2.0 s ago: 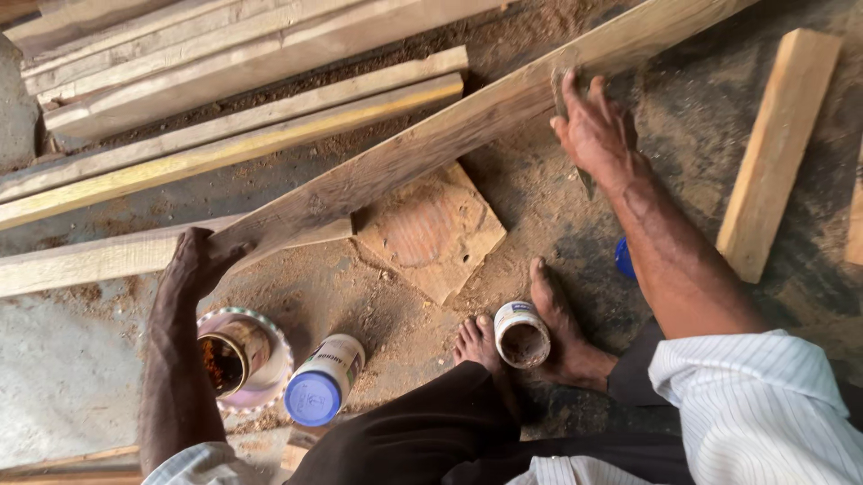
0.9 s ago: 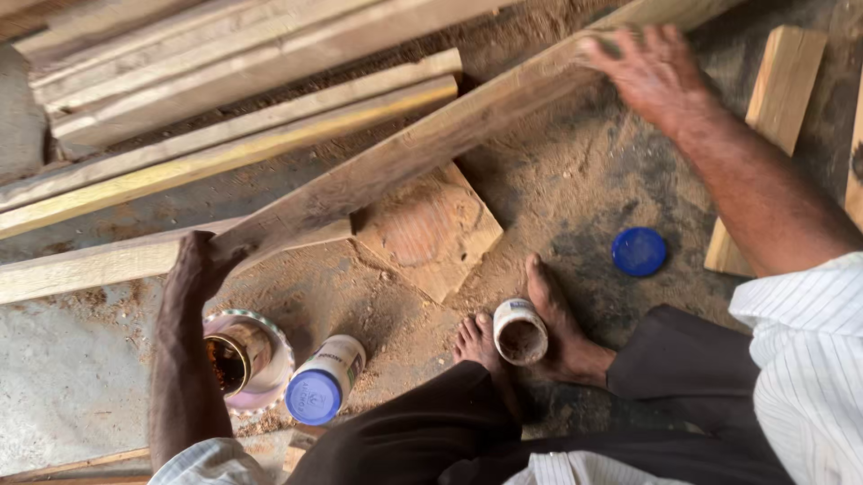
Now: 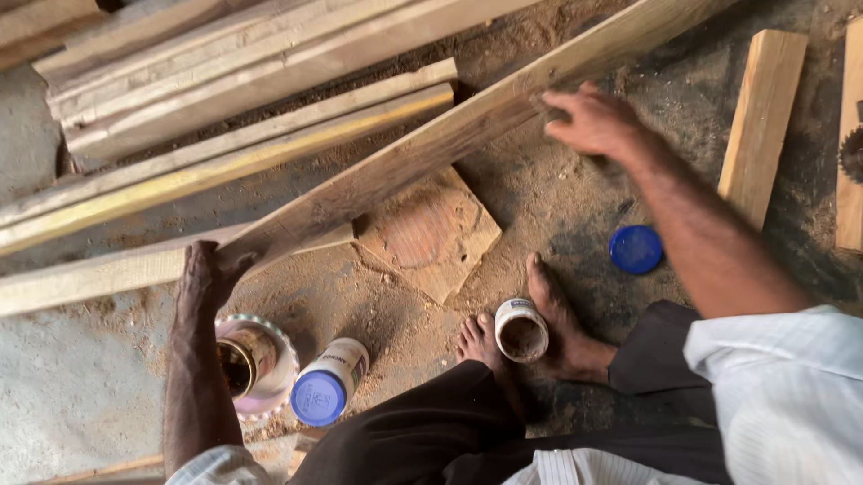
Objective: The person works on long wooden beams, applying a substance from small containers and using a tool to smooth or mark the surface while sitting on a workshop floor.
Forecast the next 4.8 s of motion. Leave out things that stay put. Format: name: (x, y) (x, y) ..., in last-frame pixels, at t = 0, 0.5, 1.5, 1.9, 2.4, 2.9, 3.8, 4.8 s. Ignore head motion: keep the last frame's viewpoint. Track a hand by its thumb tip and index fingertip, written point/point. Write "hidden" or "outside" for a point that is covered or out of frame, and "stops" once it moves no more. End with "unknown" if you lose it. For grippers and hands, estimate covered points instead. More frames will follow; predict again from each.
long dark-grained wooden beam: (502, 106) (505, 122) (498, 106) (502, 108) (491, 107) (452, 160) (409, 200) (409, 200)
blue putty scraper blade: (569, 124) (568, 119) (592, 58) (580, 92) (613, 115) (580, 284) (619, 383) (591, 352)
open white jar of wood filler: (520, 330) (520, 330) (520, 330) (520, 330) (520, 330) (520, 330) (538, 336) (535, 333)
left hand: (257, 262)/(222, 245) (256, 265)/(217, 251) (259, 269)/(218, 257) (259, 265)/(217, 250) (240, 266)/(208, 241) (280, 314)/(276, 270) (557, 365)/(569, 325) (562, 378)/(568, 324)
right hand: (551, 132)/(556, 94) (570, 134)/(566, 86) (604, 77)/(586, 45) (562, 80)/(576, 60) (608, 116)/(601, 104) (578, 303)/(574, 286) (580, 351)/(587, 355) (579, 377)/(580, 368)

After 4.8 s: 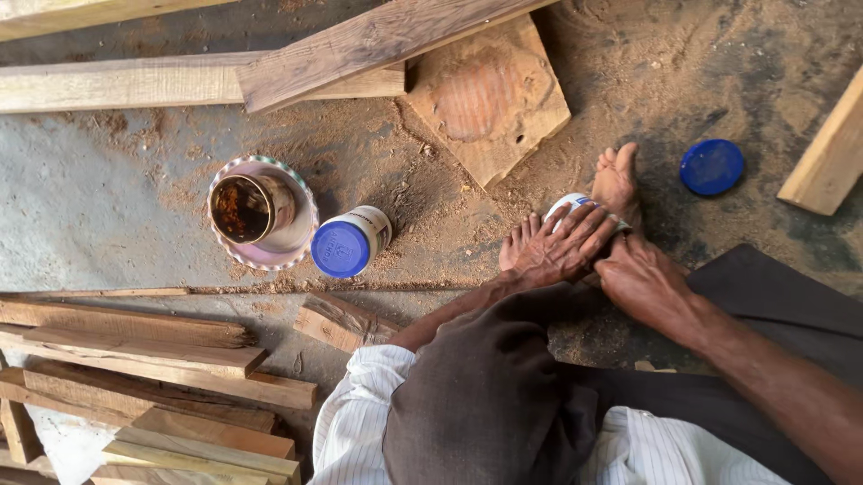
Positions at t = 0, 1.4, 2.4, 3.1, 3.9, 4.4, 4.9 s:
long dark-grained wooden beam: (492, 4) (492, 4) (492, 4) (492, 4) (492, 4) outside outside
blue putty scraper blade: (626, 256) (613, 270) (638, 293) (656, 293) outside outside outside
open white jar of wood filler: (583, 221) (577, 235) (576, 231) (546, 215) stops
left hand: (591, 276)/(615, 221) (573, 272)/(592, 229) (564, 265)/(594, 226) (568, 246)/(566, 185) (302, 96)/(229, 24) (294, 91)/(235, 33) (291, 104)/(236, 46)
right hand: (606, 279)/(609, 271) (598, 278)/(596, 260) (626, 268)/(603, 266) (662, 272)/(623, 268) outside outside outside

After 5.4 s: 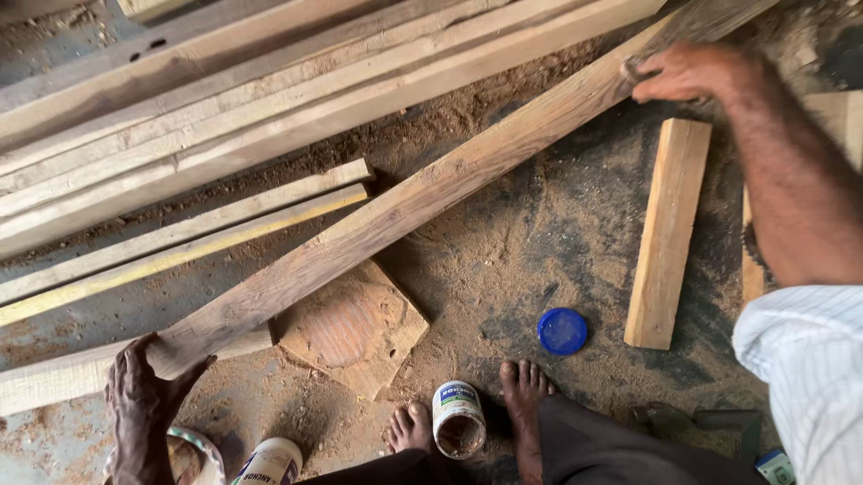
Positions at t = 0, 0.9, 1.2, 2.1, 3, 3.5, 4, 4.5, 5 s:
long dark-grained wooden beam: (458, 172) (470, 176) (454, 199) (345, 317) (355, 318) (357, 310) (361, 308) (357, 309) (351, 306)
blue putty scraper blade: (647, 71) (780, 219) (768, 238) (556, 268) (520, 290) (625, 234) (570, 263) (543, 288) (530, 281)
left hand: (206, 369)/(148, 335) (529, 179)/(518, 133) (525, 184)/(516, 140) (456, 326)/(454, 286) (466, 334)/(456, 290) (450, 329)/(432, 284) (434, 337)/(409, 294) (426, 340)/(402, 298) (428, 346)/(404, 305)
right hand: (638, 102)/(646, 71) (799, 203)/(758, 201) (788, 218)/(743, 209) (552, 283)/(541, 246) (526, 301)/(510, 270) (626, 252)/(603, 221) (572, 279)/(562, 254) (516, 291)/(503, 255) (511, 286)/(503, 248)

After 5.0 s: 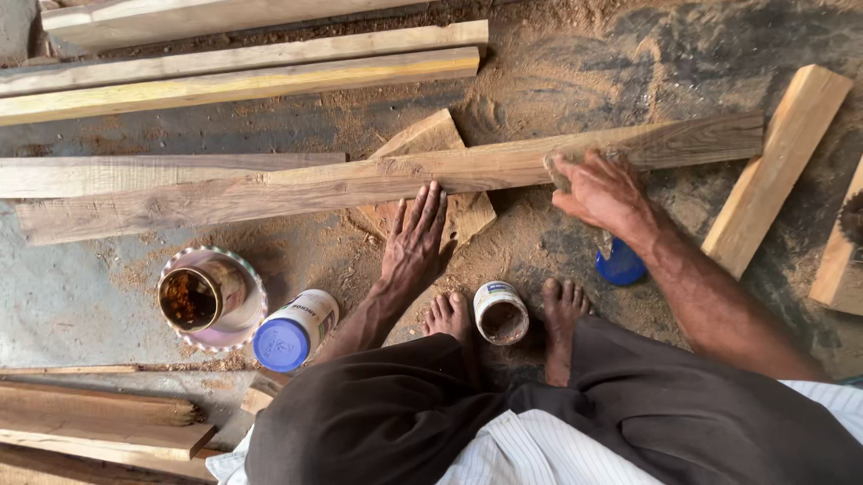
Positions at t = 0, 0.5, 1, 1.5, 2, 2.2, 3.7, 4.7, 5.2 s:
long dark-grained wooden beam: (391, 178) (438, 182) (425, 185) (440, 182) (470, 178) (469, 180) (469, 174) (467, 169) (465, 168)
blue putty scraper blade: (577, 198) (551, 212) (643, 238) (563, 241) (520, 201) (522, 215) (494, 223) (585, 157) (546, 215)
left hand: (456, 240)/(442, 193) (392, 235)/(370, 195) (318, 223)/(279, 173) (319, 216)/(300, 167) (383, 213)/(369, 181) (386, 211)/(370, 179) (384, 209)/(372, 178) (373, 205)/(364, 175) (365, 208)/(362, 177)
right hand: (556, 199)/(558, 158) (537, 230)/(533, 190) (620, 223)/(616, 200) (551, 241)/(542, 206) (511, 214)/(521, 169) (514, 232)/(517, 183) (498, 237)/(478, 199) (600, 172)/(563, 162) (544, 229)/(525, 194)

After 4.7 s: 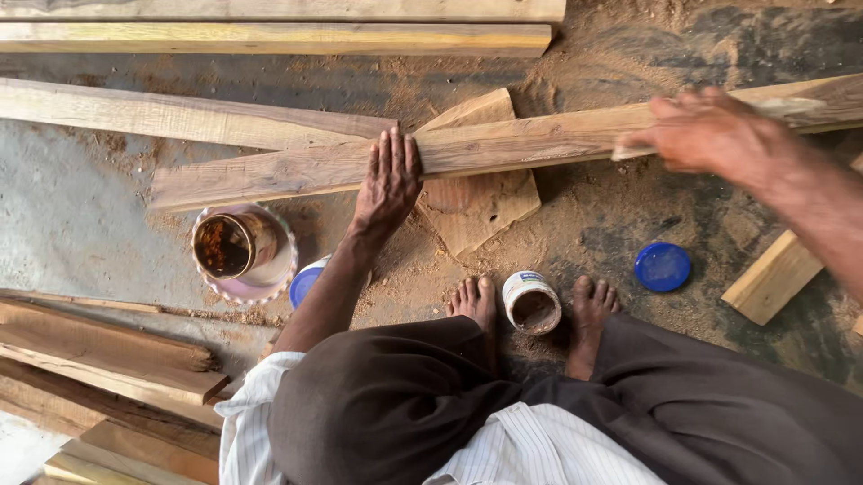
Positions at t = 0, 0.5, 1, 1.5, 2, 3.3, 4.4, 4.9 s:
long dark-grained wooden beam: (512, 144) (511, 143) (511, 170) (511, 160) (522, 157) (519, 152) (524, 139) (523, 136)
blue putty scraper blade: (645, 145) (594, 202) (598, 174) (675, 196) (615, 228) (541, 197) (585, 196) (594, 188)
left hand: (410, 171)/(405, 139) (402, 174)/(403, 141) (448, 177)/(440, 153) (409, 194)/(404, 155) (408, 215)/(395, 171) (365, 187)/(348, 141) (430, 179)/(466, 142) (427, 186)/(469, 151)
right hand: (659, 163)/(618, 148) (590, 216)/(575, 177) (607, 174)/(575, 175) (664, 213)/(665, 169) (593, 207)/(602, 176) (552, 210)/(536, 181) (570, 200)/(577, 155) (596, 181)/(583, 155)

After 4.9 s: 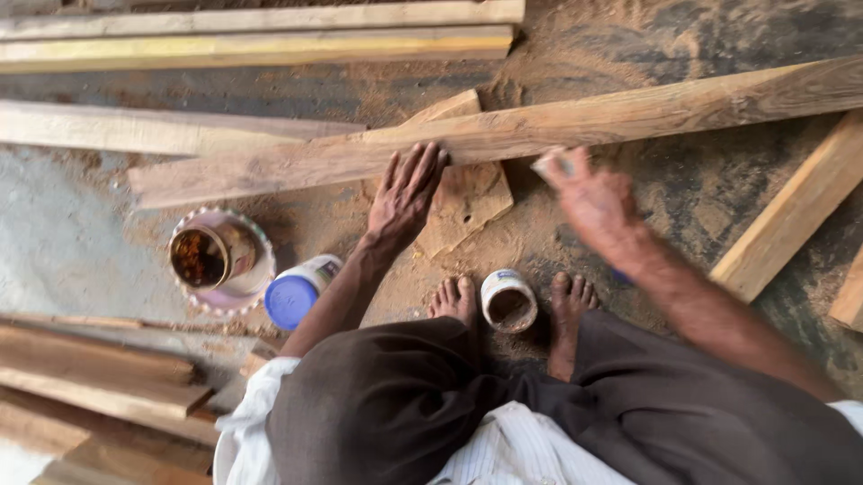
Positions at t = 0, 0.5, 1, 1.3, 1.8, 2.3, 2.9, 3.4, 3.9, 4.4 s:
long dark-grained wooden beam: (496, 135) (507, 127) (482, 138) (488, 137) (494, 133) (500, 129) (503, 133) (498, 130) (499, 131) (471, 131)
blue putty scraper blade: (566, 182) (601, 156) (691, 156) (672, 141) (661, 131) (606, 142) (594, 138) (613, 118) (746, 103) (776, 189)
left hand: (405, 188)/(444, 152) (417, 193)/(418, 158) (433, 194)/(427, 165) (446, 195)/(449, 156) (454, 193)/(452, 150) (455, 195)/(451, 149) (457, 198)/(450, 147) (449, 196)/(439, 152) (352, 185)/(339, 162) (439, 169)/(415, 88)
right hand: (567, 175)/(554, 151) (607, 167)/(598, 143) (669, 160)/(680, 128) (658, 165)/(665, 128) (649, 154)/(652, 130) (597, 159)/(607, 127) (597, 151)/(568, 121) (623, 129)/(600, 116) (742, 114)/(729, 107) (765, 158)/(776, 127)

